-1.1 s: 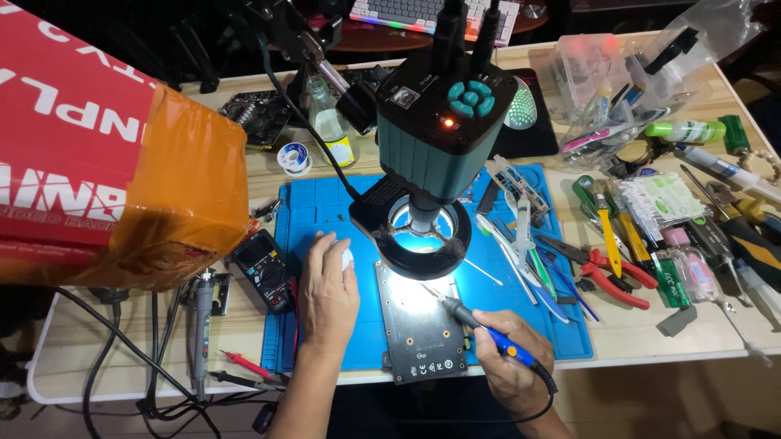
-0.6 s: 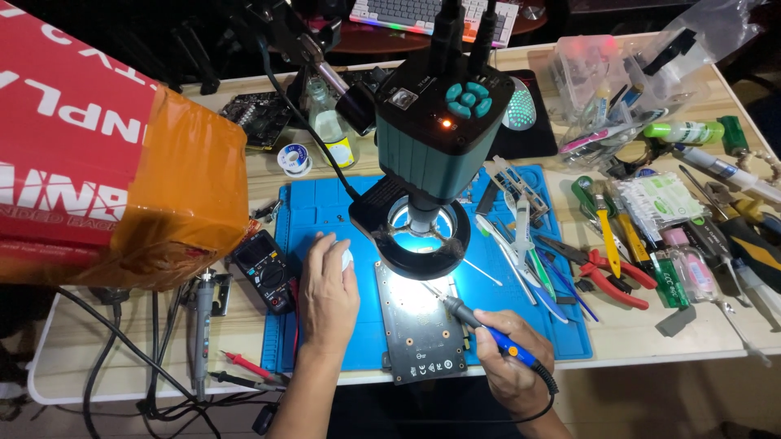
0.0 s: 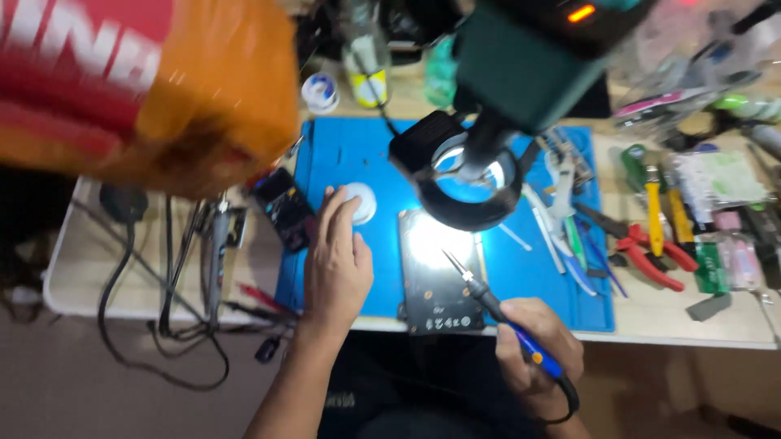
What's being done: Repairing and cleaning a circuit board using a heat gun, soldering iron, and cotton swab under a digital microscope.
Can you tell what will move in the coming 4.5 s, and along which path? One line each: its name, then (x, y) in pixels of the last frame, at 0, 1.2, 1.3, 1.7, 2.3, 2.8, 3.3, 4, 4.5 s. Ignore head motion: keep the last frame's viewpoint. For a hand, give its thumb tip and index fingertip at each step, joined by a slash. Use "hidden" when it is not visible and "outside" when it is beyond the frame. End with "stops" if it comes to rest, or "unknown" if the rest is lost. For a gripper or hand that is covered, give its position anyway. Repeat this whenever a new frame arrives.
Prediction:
blue and black soldering iron: (503, 320) (426, 362) (429, 375) (378, 384) (373, 348) (362, 340) (357, 346) (335, 356) (336, 359)
small yellow-handled brush: (679, 212) (679, 212) (679, 212) (679, 212) (679, 212) (679, 212) (686, 212) (425, 291) (427, 292)
left hand: (354, 233)/(359, 200) (88, 364)/(68, 349) (89, 361)/(66, 356) (346, 415)/(382, 383) (383, 376)/(374, 353) (364, 364)/(356, 343) (356, 369)/(348, 348) (333, 378)/(326, 363) (332, 381)/(327, 362)
right hand: (505, 322)/(504, 309) (421, 375)/(414, 353) (439, 394)/(434, 365) (376, 418)/(379, 384) (567, 258)/(577, 238) (667, 207)/(682, 199) (700, 225)/(678, 221) (411, 300)/(398, 290) (417, 291)/(402, 290)

